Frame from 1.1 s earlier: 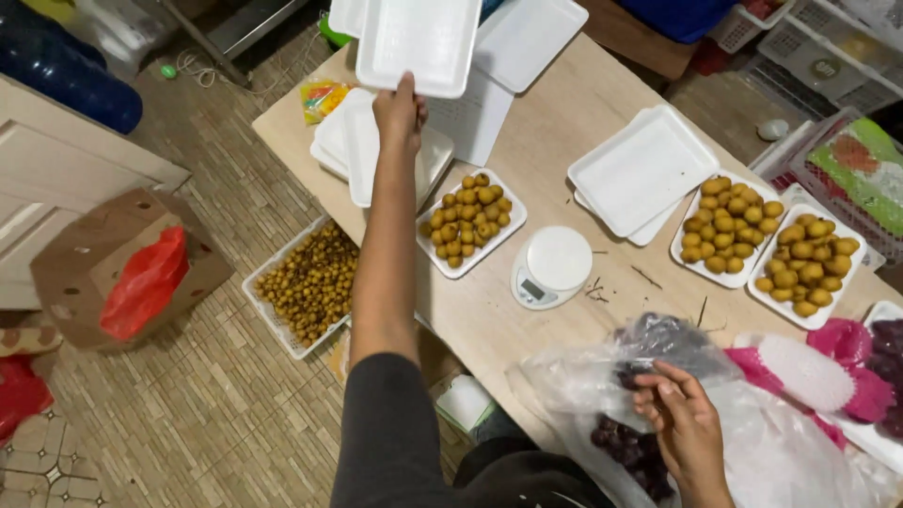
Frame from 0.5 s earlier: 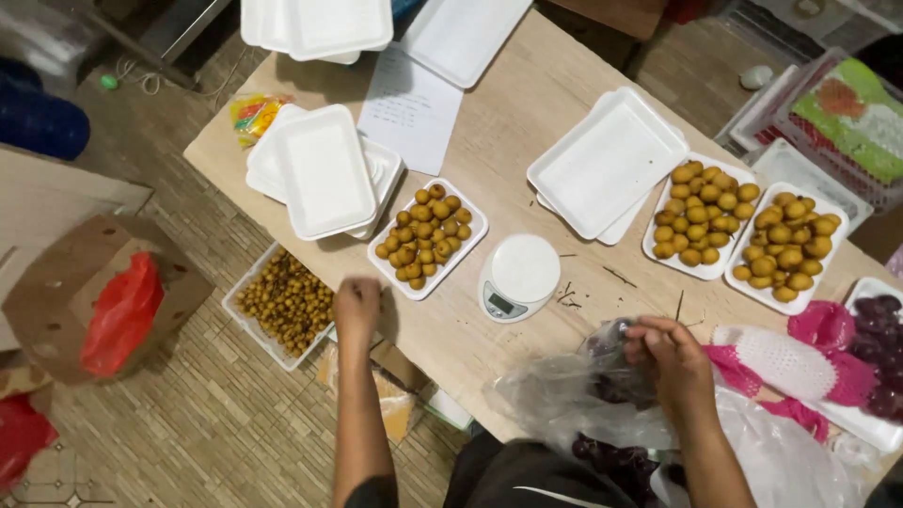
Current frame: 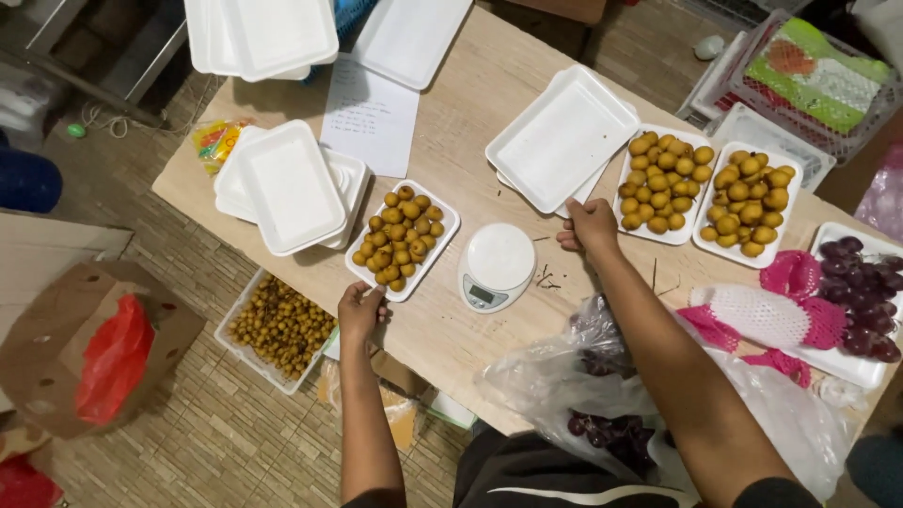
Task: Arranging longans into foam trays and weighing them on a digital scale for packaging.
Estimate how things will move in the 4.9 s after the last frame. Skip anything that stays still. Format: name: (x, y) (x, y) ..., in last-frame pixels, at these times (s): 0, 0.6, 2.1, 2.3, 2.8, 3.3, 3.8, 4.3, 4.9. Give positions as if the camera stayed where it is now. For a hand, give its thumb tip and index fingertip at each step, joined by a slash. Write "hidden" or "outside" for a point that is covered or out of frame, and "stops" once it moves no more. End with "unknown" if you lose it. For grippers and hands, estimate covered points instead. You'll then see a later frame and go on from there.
stack of empty white foam trays: (563, 138) (553, 115) (421, 31) stops
foam tray of longans: (402, 240) (404, 243) (502, 118) (505, 92) stops
foam tray of longans: (665, 183) (665, 183) (665, 183) (665, 183) (665, 183) (658, 191) (581, 138) (572, 133) (572, 132)
left hand: (383, 289)/(375, 286) (388, 294)/(381, 291) (476, 164)/(471, 160) (484, 142)/(478, 140) (528, 182)/(524, 187) (610, 234)/(610, 232) (526, 165)/(526, 163) (526, 161)/(527, 155) (689, 202)/(679, 202)
right hand: (569, 200)/(579, 207) (553, 164)/(573, 162) (551, 83)/(543, 75) (553, 59)/(546, 50) (645, 92)/(642, 92) (686, 143)/(682, 144) (630, 111)/(622, 111) (730, 130)/(726, 122) (764, 183)/(772, 199)

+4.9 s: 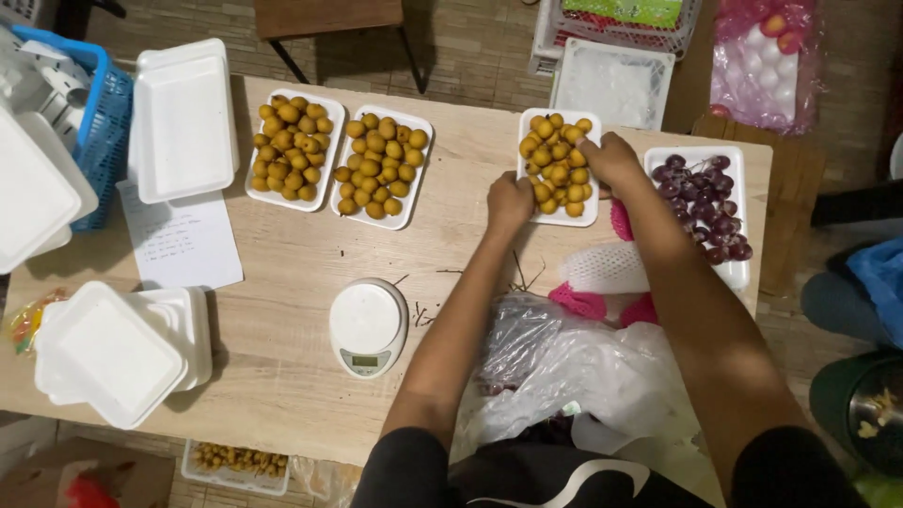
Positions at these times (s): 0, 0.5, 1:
foam tray of longans: (559, 165) (473, 174) (446, 194)
left hand: (525, 180)/(523, 179) (441, 179)/(438, 176) (402, 274)/(410, 255)
right hand: (578, 138)/(600, 144) (487, 155)/(520, 153) (498, 251)/(503, 232)

